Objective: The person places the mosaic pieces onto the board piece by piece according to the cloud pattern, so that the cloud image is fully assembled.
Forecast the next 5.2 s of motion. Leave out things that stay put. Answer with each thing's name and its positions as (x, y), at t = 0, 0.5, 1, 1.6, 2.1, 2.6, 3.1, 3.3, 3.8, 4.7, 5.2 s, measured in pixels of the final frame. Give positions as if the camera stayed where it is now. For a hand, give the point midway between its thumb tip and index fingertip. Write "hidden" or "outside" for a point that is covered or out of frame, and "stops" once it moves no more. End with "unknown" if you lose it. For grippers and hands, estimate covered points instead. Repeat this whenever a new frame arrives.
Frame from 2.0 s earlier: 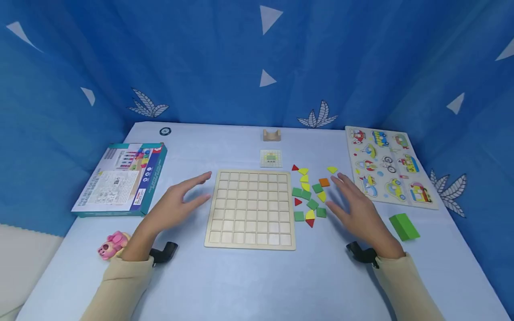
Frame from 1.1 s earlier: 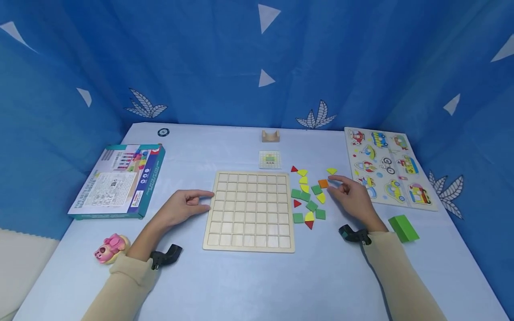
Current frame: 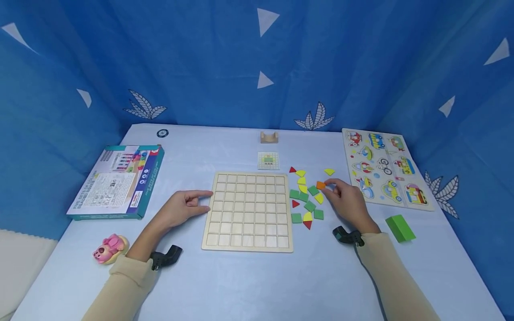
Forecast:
orange square tile: (320, 185) (317, 184) (290, 180) (258, 183) (252, 186) stops
right hand: (323, 188) (320, 186) (292, 183) (260, 184) (253, 188) (252, 189) (253, 188) (255, 188) (298, 171) (333, 173) (327, 176)

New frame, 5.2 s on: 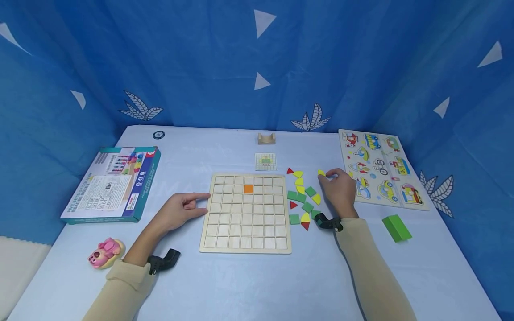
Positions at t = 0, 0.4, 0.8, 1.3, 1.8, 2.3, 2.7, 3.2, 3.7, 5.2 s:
yellow quarter-circle tile: (321, 173) (321, 174) (321, 174) (317, 174) (304, 173) (283, 180) (267, 183) (257, 188) stops
right hand: (324, 176) (321, 174) (320, 175) (318, 175) (304, 174) (282, 182) (265, 185) (253, 191) (254, 189) (270, 180)

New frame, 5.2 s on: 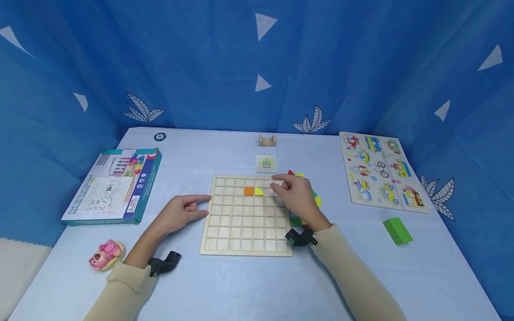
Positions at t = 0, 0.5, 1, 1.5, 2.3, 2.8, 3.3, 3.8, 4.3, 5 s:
yellow quarter-circle tile: (318, 202) (318, 202) (318, 202) (317, 201) (321, 200) (321, 201) (313, 200) (283, 204) (271, 202) (267, 202)
right hand: (271, 182) (311, 198) (321, 203) (320, 203) (321, 204) (321, 204) (314, 204) (282, 208) (270, 206) (268, 206)

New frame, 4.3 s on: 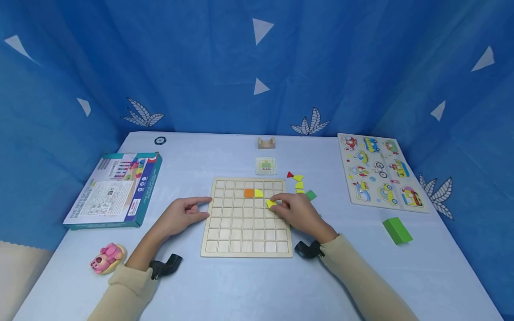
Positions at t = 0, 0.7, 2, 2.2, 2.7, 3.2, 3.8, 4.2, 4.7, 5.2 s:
right hand: (269, 207) (268, 207) (267, 203) (276, 196) (313, 213) (308, 224) (309, 226) stops

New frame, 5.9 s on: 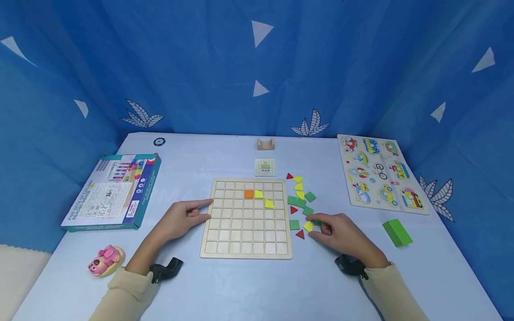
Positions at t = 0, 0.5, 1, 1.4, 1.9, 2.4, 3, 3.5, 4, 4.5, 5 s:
yellow quarter-circle tile: (308, 226) (307, 224) (293, 223) (280, 216) (271, 211) stops
right hand: (308, 231) (306, 229) (291, 229) (278, 223) (269, 216) (267, 217) (269, 217) (284, 205) (309, 189) (305, 195) (303, 197)

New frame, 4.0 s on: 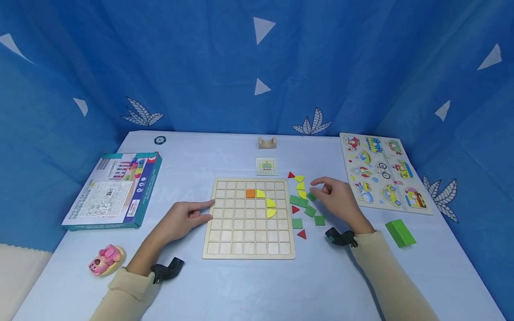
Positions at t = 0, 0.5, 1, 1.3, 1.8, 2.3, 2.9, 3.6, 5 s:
yellow quarter-circle tile: (302, 193) (302, 193) (302, 194) (302, 193) (307, 191) (304, 193) (304, 192) (302, 191) (242, 193)
right hand: (311, 189) (307, 195) (305, 197) (305, 198) (307, 197) (305, 196) (304, 195) (303, 194) (240, 196)

